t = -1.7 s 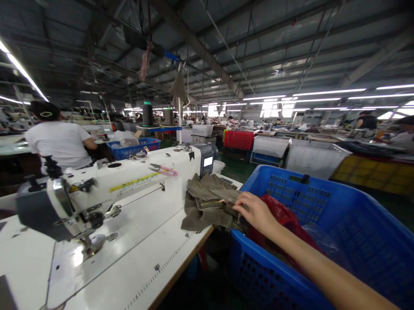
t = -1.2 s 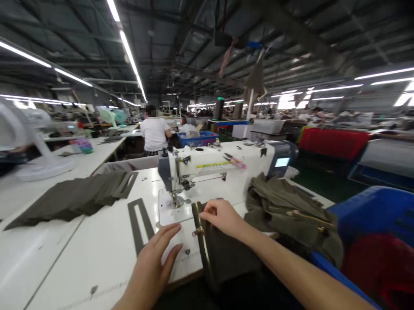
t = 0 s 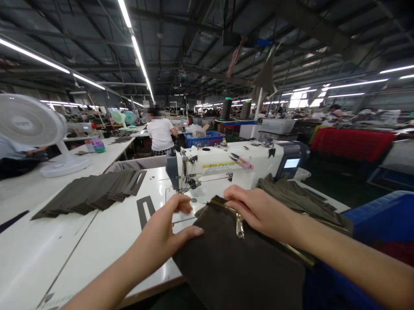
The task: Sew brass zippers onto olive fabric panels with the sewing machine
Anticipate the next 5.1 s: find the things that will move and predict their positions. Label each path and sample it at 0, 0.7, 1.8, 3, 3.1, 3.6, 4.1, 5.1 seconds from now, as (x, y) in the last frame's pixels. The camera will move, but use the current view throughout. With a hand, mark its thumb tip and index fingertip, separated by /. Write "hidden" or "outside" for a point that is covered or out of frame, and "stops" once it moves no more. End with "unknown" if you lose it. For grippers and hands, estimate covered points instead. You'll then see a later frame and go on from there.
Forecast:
olive fabric panel with brass zipper: (238, 263) (250, 248) (219, 230) (214, 231) (214, 230) (215, 230) (220, 235) (216, 227)
olive slotted zipper facing strip: (147, 215) (147, 215) (147, 215) (166, 238) (167, 235) (174, 229) (195, 231) (203, 216)
left hand: (201, 226)/(194, 205) (201, 244)/(192, 266) (203, 252)/(193, 209) (157, 286)/(167, 252) (156, 279)/(165, 247) (166, 226)/(173, 219) (183, 220)/(191, 215) (183, 222)/(191, 212)
right hand: (226, 207)/(223, 212) (232, 186)/(232, 195) (223, 197)/(223, 196) (199, 221)/(189, 212) (199, 221)/(189, 212) (198, 222)/(190, 210) (199, 226)/(189, 212) (193, 223)/(190, 203)

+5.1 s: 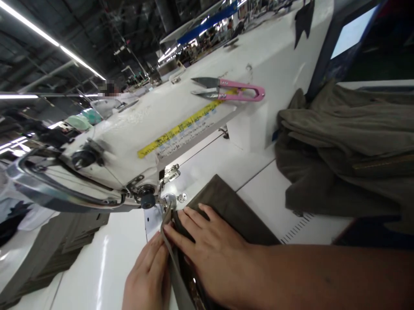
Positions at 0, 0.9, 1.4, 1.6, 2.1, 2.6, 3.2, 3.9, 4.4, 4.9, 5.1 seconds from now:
olive fabric panel with brass zipper: (226, 231) (223, 252) (209, 231) (207, 227) (206, 230) (208, 231) (200, 220) (201, 233) (196, 212) (193, 198) (189, 200)
olive slotted zipper facing strip: (183, 271) (189, 276) (185, 254) (184, 252) (186, 256) (185, 253) (180, 245) (171, 244) (171, 228) (170, 212) (166, 214)
left hand: (167, 263)/(175, 236) (167, 268)/(178, 245) (164, 239)/(172, 226) (164, 237)/(171, 225) (164, 238)/(173, 223) (163, 235)/(172, 225) (159, 228)/(168, 222) (164, 265)/(172, 247) (165, 242)/(170, 231) (158, 226)/(166, 218) (157, 234)/(166, 222)
right hand: (181, 265)/(166, 225) (195, 262)/(168, 240) (186, 239)/(168, 222) (186, 239)/(167, 222) (187, 238)/(166, 221) (183, 238)/(163, 220) (181, 240)/(163, 223) outside/(178, 309) (178, 281)/(176, 281) (171, 246)/(172, 251) (171, 243)/(166, 246)

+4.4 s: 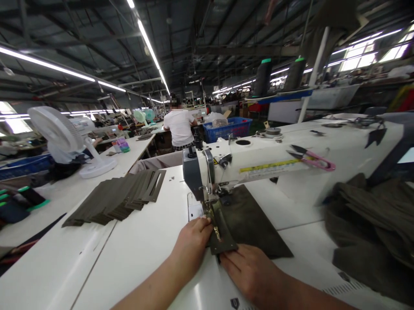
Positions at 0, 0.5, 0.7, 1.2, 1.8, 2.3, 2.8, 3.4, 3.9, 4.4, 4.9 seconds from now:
olive fabric panel with brass zipper: (247, 224) (242, 212) (241, 211) (238, 213) (240, 212) (241, 213) (242, 212) (241, 213) (239, 206) (235, 200) (236, 199)
olive slotted zipper facing strip: (219, 226) (216, 214) (215, 213) (214, 210) (214, 212) (216, 212) (218, 214) (215, 220) (215, 214) (212, 207) (211, 211)
left hand: (210, 234)/(216, 228) (204, 220)/(210, 217) (204, 225)/(213, 220) (218, 241)/(219, 232) (218, 237)/(219, 242) (216, 239)/(220, 240) (218, 240)/(219, 242) (210, 248)/(217, 242) (209, 230)/(213, 232) (208, 219)/(212, 218) (208, 218)/(211, 219)
right hand: (226, 265)/(219, 267) (219, 239)/(215, 244) (222, 235)/(215, 236) (220, 211)/(215, 215) (221, 207)/(218, 210) (221, 207)/(220, 207) (218, 198)/(221, 201) (227, 243)/(214, 240) (225, 229)/(213, 230) (223, 215)/(217, 218) (218, 215)/(212, 215)

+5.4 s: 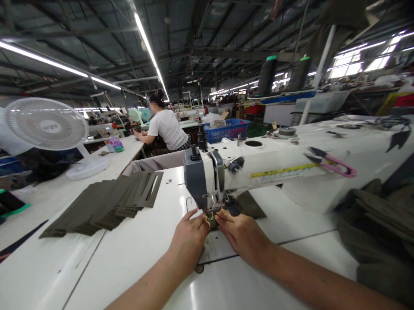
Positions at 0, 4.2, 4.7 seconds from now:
olive fabric panel with brass zipper: (241, 205) (266, 252) (258, 263)
olive slotted zipper facing strip: (212, 219) (236, 220) (250, 214)
left hand: (207, 225)/(211, 229) (262, 282)/(261, 260) (205, 226)/(210, 227)

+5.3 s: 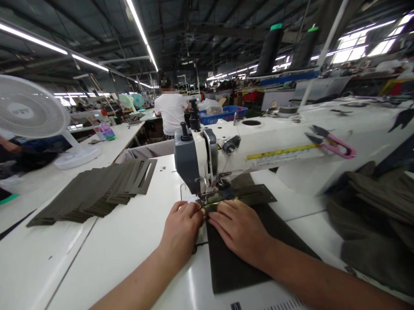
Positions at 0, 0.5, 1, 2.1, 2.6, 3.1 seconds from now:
olive fabric panel with brass zipper: (252, 243) (249, 243) (246, 238) (243, 236) (241, 246) (219, 260)
olive slotted zipper facing strip: (241, 198) (243, 196) (241, 193) (240, 193) (240, 204) (213, 246)
left hand: (201, 216)/(205, 217) (203, 212)/(205, 213) (205, 209)/(203, 212) (201, 211)/(201, 213) (199, 212)/(202, 214) (196, 229)/(207, 225)
right hand: (213, 219)/(209, 217) (216, 216)/(207, 205) (214, 206)/(207, 208) (214, 206)/(208, 207) (217, 221)/(219, 205) (244, 286)/(229, 279)

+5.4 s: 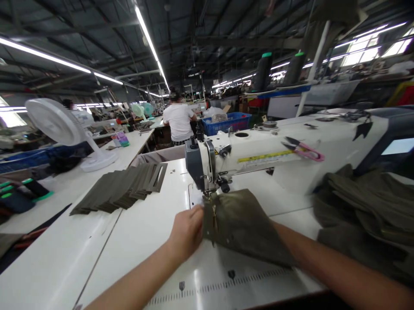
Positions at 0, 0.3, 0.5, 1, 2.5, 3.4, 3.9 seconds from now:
olive fabric panel with brass zipper: (243, 226) (244, 235) (247, 236) (246, 233) (236, 216) (242, 215) (235, 205)
olive slotted zipper facing strip: (214, 220) (218, 239) (217, 241) (222, 242) (220, 229) (216, 221) (213, 211)
left hand: (205, 221)/(209, 223) (208, 223)/(214, 221) (208, 221)/(213, 219) (208, 220)/(211, 222) (209, 226)/(217, 221) (207, 226)/(217, 220) (207, 214)/(214, 210)

